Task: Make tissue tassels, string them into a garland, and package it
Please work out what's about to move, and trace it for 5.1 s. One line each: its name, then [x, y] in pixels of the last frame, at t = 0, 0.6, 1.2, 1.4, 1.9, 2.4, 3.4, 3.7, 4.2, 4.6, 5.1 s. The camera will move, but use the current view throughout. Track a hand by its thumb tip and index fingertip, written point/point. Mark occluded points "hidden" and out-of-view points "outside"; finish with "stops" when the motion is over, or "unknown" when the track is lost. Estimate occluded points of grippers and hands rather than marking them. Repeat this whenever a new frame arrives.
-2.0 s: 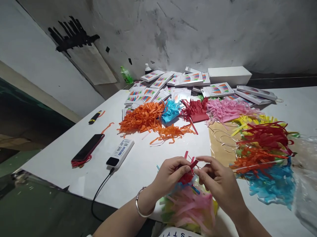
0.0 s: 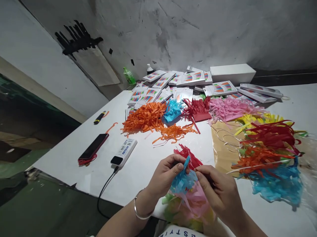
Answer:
multicolored tissue tassel garland: [191, 205] [187, 206] [191, 202] [193, 200] [194, 190] [193, 207] [197, 212] [197, 214] [195, 208] [196, 202] [215, 186]
blue tissue tassel: [183, 180] [183, 179] [187, 183] [192, 183] [187, 181] [187, 181] [187, 181] [187, 181] hidden hidden hidden
orange tissue tassel: [173, 132] [173, 132] [173, 132] [173, 132] [177, 131] [188, 167] [184, 185] [183, 184] [190, 184] [195, 176] [218, 159]
white ribbon: [228, 142] [227, 141] [226, 141] [224, 136] [227, 133] [232, 139] [236, 141] [237, 141] [235, 142] [243, 142] [195, 151]
left hand: [184, 166]/[185, 165] [185, 165]/[186, 164] [195, 176]/[198, 177] [200, 182]/[206, 182] [183, 129]/[182, 130] [190, 160]/[188, 160] [192, 164]/[189, 174] [194, 169]/[192, 173] [200, 173]/[202, 172] [190, 158]/[192, 161] [156, 127]/[157, 132]
right hand: [200, 176]/[194, 175] [198, 177]/[193, 174] [196, 166]/[194, 171] [219, 153]/[217, 155] [215, 156]/[210, 154] [203, 173]/[198, 172] [207, 178]/[202, 176] [207, 180]/[201, 179] [203, 174]/[201, 179] [205, 171]/[201, 175] [238, 163]/[235, 166]

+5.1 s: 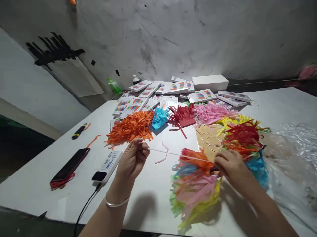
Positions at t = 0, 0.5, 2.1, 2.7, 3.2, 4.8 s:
multicolored tissue tassel garland: [197, 186] [231, 166] [235, 165] [226, 162] [224, 172] [144, 171]
white ribbon: [178, 155] [182, 147] [180, 151] [171, 164] [169, 172] [191, 165]
left hand: [139, 136]/[141, 141] [123, 134]/[126, 139] [158, 146]/[158, 143] [208, 170]/[206, 176] [161, 159]/[164, 159] [100, 139]/[104, 145]
right hand: [217, 161]/[215, 165] [243, 146]/[240, 145] [224, 163]/[219, 168] [208, 182]/[201, 167] [218, 156]/[213, 156] [187, 153]/[188, 155]

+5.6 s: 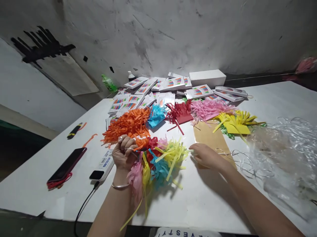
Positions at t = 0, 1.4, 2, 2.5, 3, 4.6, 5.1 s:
multicolored tissue tassel garland: [155, 163] [162, 167] [169, 163] [173, 158] [187, 153] [196, 148] [176, 155]
white ribbon: [191, 151] [215, 140] [221, 127] [227, 147] [225, 139] [237, 159] [236, 155]
left hand: [124, 138]/[118, 144] [130, 146]/[131, 153] [126, 138]/[129, 143] [129, 130]/[133, 136] [161, 131]/[164, 137] [203, 138]/[203, 138] [193, 145]/[195, 147]
right hand: [194, 155]/[187, 151] [242, 140]/[243, 145] [257, 135]/[257, 135] [259, 134]/[259, 138] unknown

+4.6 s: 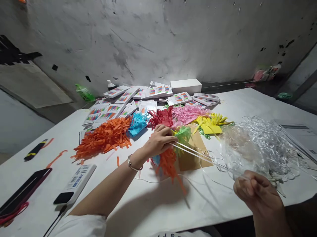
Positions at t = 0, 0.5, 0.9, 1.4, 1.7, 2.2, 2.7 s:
multicolored tissue tassel garland: [169, 151] [150, 161] [138, 175] [151, 187] [157, 190] [172, 194] [176, 192]
white ribbon: [203, 157] [202, 153] [205, 147] [171, 155] [172, 159] [210, 168] [209, 169]
left hand: [176, 142]/[178, 141] [167, 149]/[170, 150] [149, 139]/[144, 147] [169, 164]/[165, 160] [168, 167]/[174, 155] [174, 176]/[167, 142] [173, 197]/[172, 147]
right hand: [252, 181]/[251, 197] [240, 153]/[240, 162] [239, 149]/[246, 151] [169, 156]/[171, 166] [163, 176]/[167, 158] [166, 171]/[168, 169] [170, 164]/[170, 166]

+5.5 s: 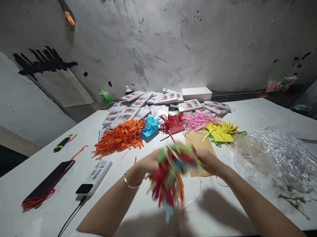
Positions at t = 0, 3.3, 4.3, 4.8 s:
multicolored tissue tassel garland: [171, 172] [193, 190] hidden hidden
white ribbon: [196, 196] [192, 165] hidden hidden
flat tassel bunting box: [310, 145] [310, 145] outside outside
left hand: [176, 169]/[178, 159] [194, 183]/[194, 174] unknown
right hand: [189, 160]/[188, 166] [197, 161]/[192, 159] outside outside

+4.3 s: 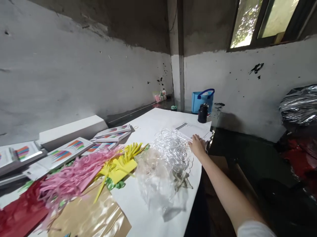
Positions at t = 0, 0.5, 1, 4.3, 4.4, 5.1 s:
flat tassel bunting box: [194, 132] [194, 130] outside hidden hidden hidden
right hand: [185, 143]/[187, 138] [192, 138]/[193, 132] outside outside outside/[121, 236] unknown

